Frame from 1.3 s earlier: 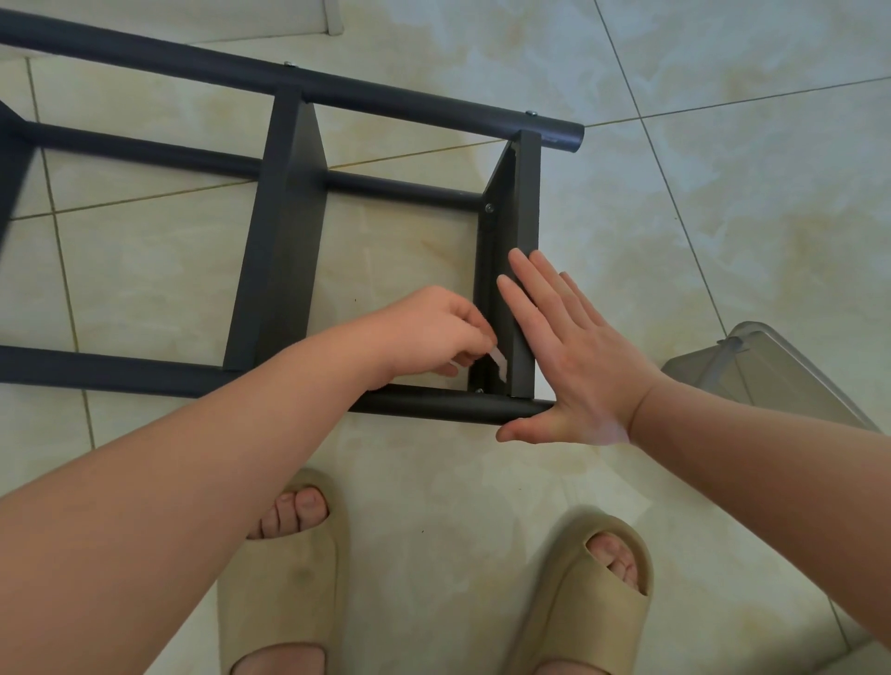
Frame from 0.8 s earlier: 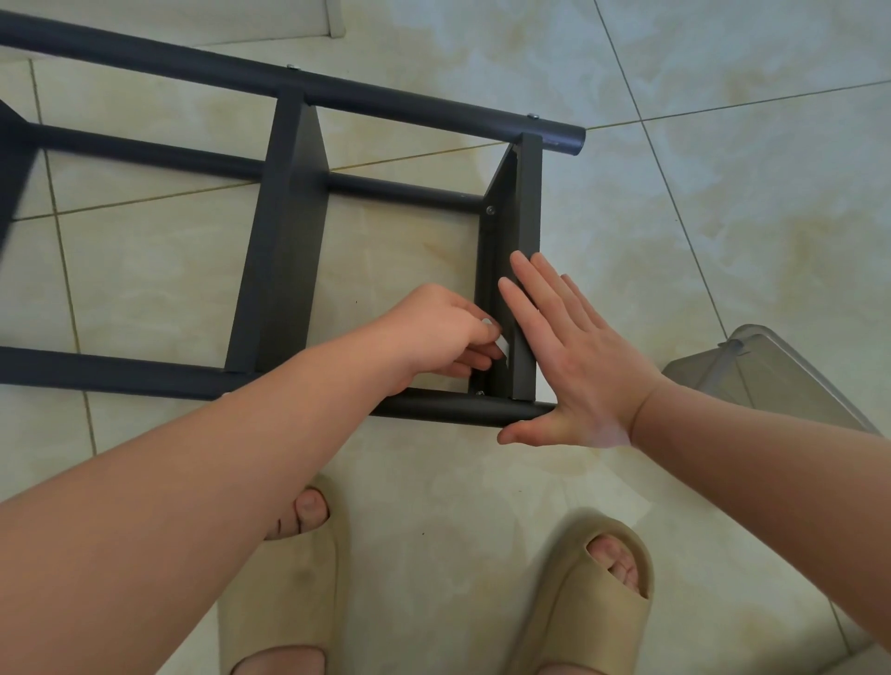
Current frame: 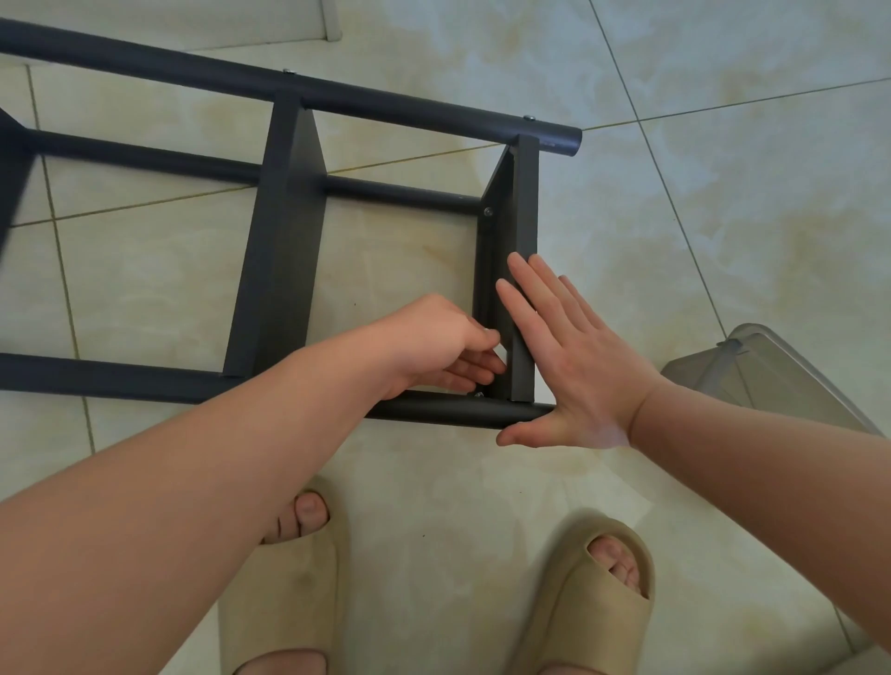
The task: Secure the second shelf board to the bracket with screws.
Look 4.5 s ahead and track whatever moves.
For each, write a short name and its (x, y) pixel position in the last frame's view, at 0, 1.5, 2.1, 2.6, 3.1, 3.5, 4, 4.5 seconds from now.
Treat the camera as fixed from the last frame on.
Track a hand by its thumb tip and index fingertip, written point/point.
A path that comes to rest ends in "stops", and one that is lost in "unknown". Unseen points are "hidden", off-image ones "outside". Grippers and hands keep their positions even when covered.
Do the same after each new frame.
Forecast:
small silver wrench: (498, 349) (490, 381) (497, 354) (498, 344) (498, 348) (501, 350) (497, 353) (491, 363)
left hand: (499, 335)/(497, 349) (479, 387)/(480, 399) (498, 344)/(499, 350) (500, 327)/(498, 329) (502, 331)/(500, 336) (506, 334)/(499, 342) (496, 338)/(494, 353) (479, 355)/(483, 370)

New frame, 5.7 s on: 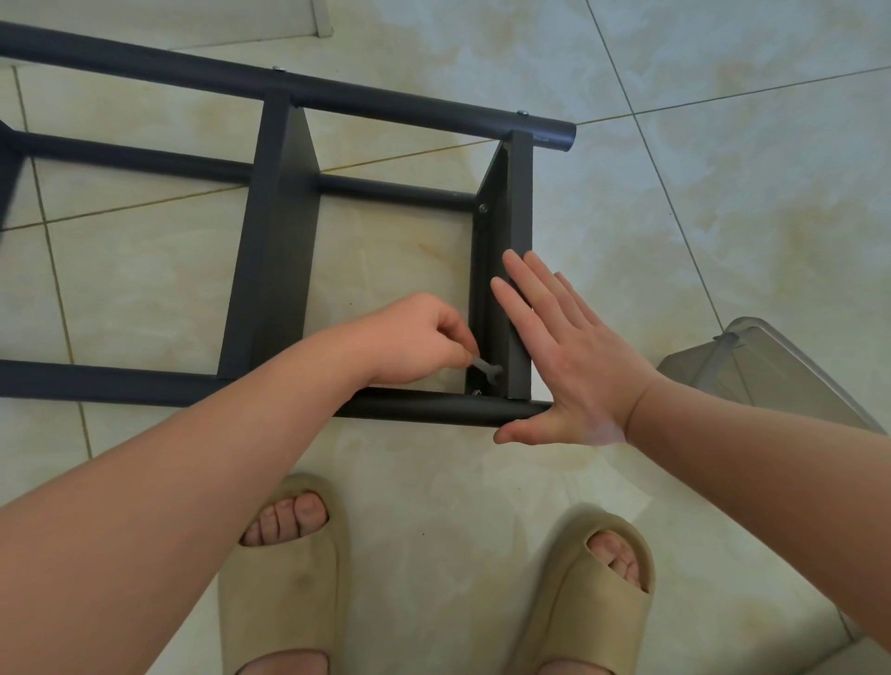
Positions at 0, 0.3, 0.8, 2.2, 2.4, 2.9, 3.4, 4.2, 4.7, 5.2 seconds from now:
black three-tier shelf rack: (278, 232) (278, 232) (278, 232) (278, 232) (278, 232) (278, 232) (278, 232) (278, 232) (276, 267) (217, 295)
small silver wrench: (483, 366) (495, 338) (494, 327) (493, 346) (491, 349) (485, 358) (484, 375) (418, 187) (426, 84) (457, 94)
left hand: (473, 354)/(483, 355) (485, 330)/(494, 335) (496, 322)/(504, 316) (485, 332)/(489, 344) (480, 334)/(487, 347) (466, 348)/(477, 363) (467, 383)/(476, 393) (392, 185)/(389, 204) (398, 91)/(395, 92) (379, 82)/(397, 93)
right hand: (485, 427)/(499, 274) (485, 427)/(499, 275) (484, 427)/(498, 275) (484, 426)/(500, 276) (483, 427)/(499, 276) (484, 426)/(500, 276) (484, 426)/(498, 275) (497, 319)/(505, 170) (512, 217)/(517, 101) (599, 276)/(639, 121)

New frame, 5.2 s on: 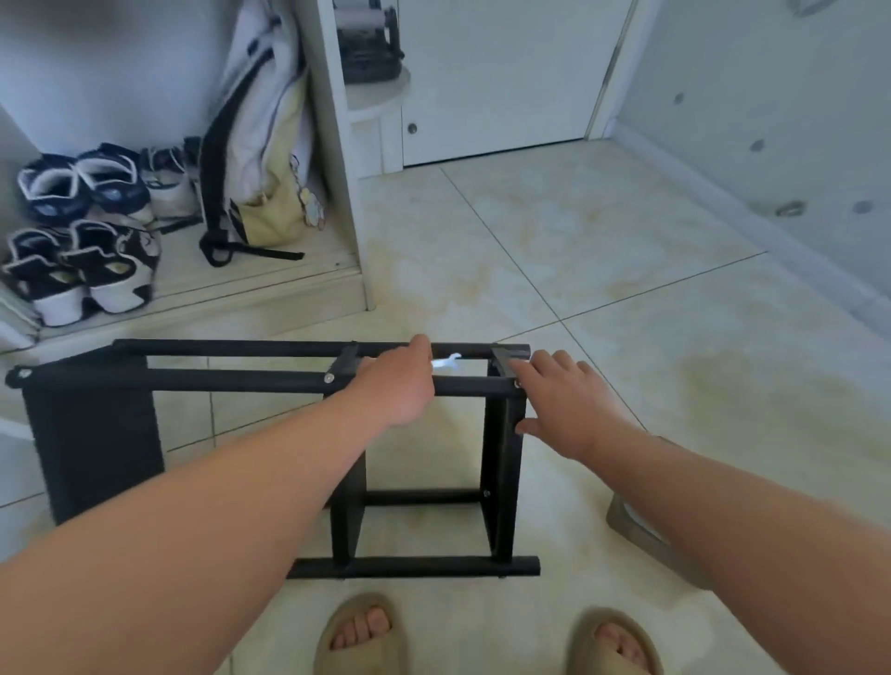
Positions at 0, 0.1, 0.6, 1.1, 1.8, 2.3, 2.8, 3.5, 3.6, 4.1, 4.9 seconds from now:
black three-tier shelf rack: (348, 452) (341, 464) (311, 590) outside (307, 656) stops
small silver wrench: (443, 363) (444, 398) (436, 599) outside outside outside outside outside outside outside outside
left hand: (416, 364)/(422, 365) (416, 402)/(425, 399) (402, 608)/(409, 611) outside outside outside (516, 671)/(516, 667) outside outside (514, 672)/outside outside
right hand: (510, 420)/(511, 361) (518, 458)/(524, 406) (524, 674)/(533, 584) outside/(532, 651) outside/(533, 591) outside/(533, 590) outside/(532, 589) outside/(531, 590) outside/(531, 590) outside/(530, 589) outside/(529, 589)

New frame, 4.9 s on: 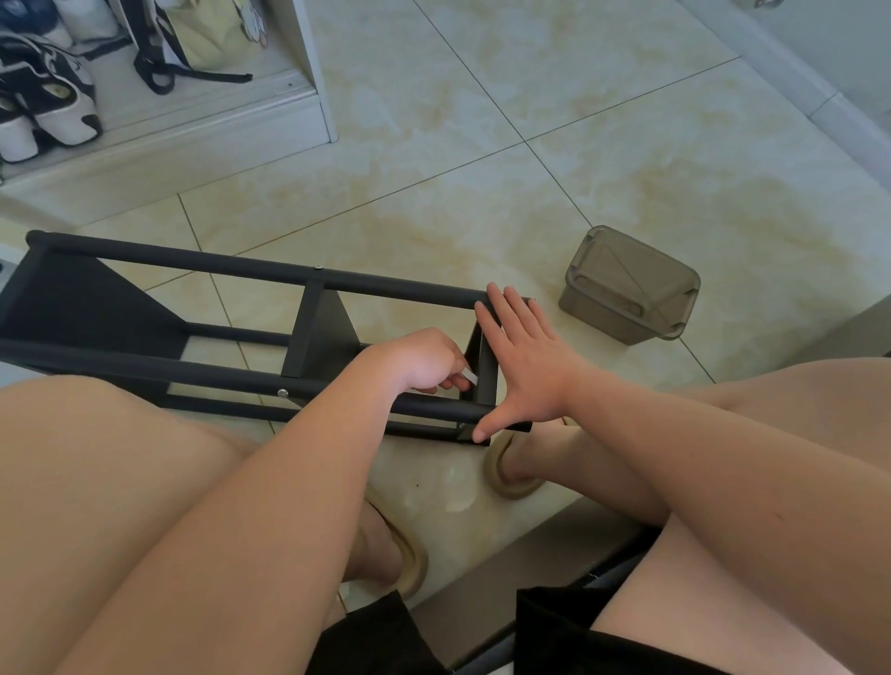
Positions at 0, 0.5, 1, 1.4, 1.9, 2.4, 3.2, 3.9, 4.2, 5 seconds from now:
left hand: (458, 359)/(464, 370) (449, 380)/(457, 390) (441, 382)/(451, 393) (453, 367)/(463, 372) (469, 351)/(468, 349) (471, 351)/(470, 357) (458, 356)/(464, 365) (452, 377)/(459, 392) (452, 385)/(459, 396) (467, 356)/(467, 358)

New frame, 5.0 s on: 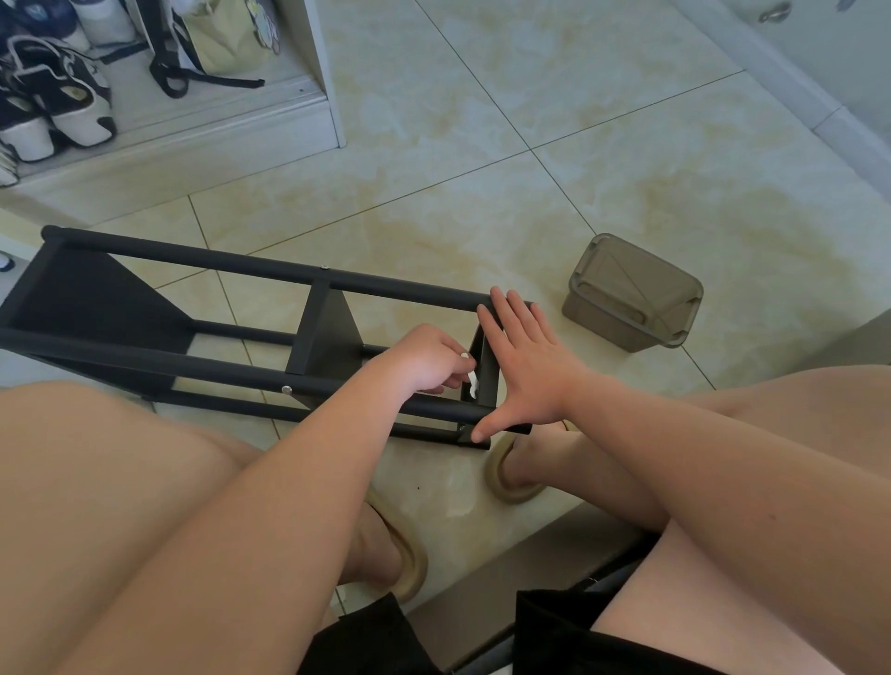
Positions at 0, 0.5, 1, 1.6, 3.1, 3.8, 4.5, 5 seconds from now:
small silver wrench: (471, 376) (474, 367) (474, 362) (472, 370) (462, 386) (470, 356) (471, 363) (470, 367)
left hand: (471, 359)/(471, 361) (472, 350)/(475, 354) (471, 347)/(471, 350) (464, 356)/(472, 366) (451, 379)/(459, 386) (469, 345)/(472, 348) (468, 349)/(468, 352) (465, 354)/(471, 361)

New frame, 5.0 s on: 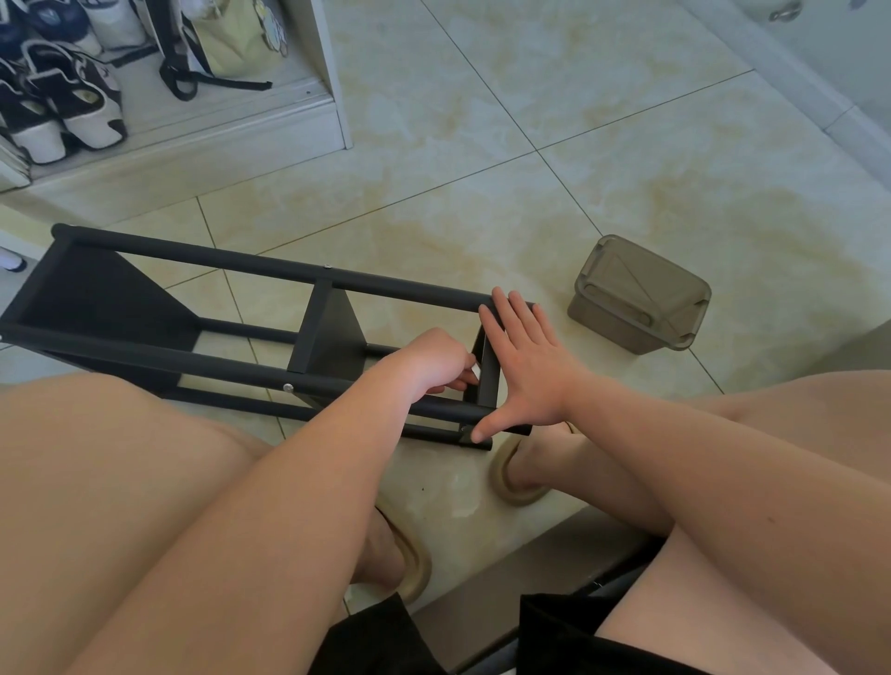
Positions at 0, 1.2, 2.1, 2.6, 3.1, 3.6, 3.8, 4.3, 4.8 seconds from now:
black three-tier shelf rack: (329, 342) (329, 342) (332, 332) (349, 262) (343, 217) (343, 232) stops
small silver wrench: (475, 369) (466, 391) (433, 265) (416, 201) (399, 253) (395, 280) (410, 285) (442, 289) (450, 277)
left hand: (470, 356)/(475, 364) (452, 385)/(460, 398) (394, 263)/(395, 276) (399, 198)/(402, 204) (383, 248)/(386, 256) (384, 279)/(387, 284) (396, 283)/(401, 288) (436, 283)/(440, 278) (451, 271)/(451, 274)
right hand: (463, 434)/(484, 300) (463, 432)/(484, 300) (483, 327)/(494, 284) (487, 257)/(494, 206) (464, 280)/(464, 262) (448, 306)/(448, 235) (446, 307)/(446, 234) (447, 311)/(447, 244) (446, 310)/(447, 244)

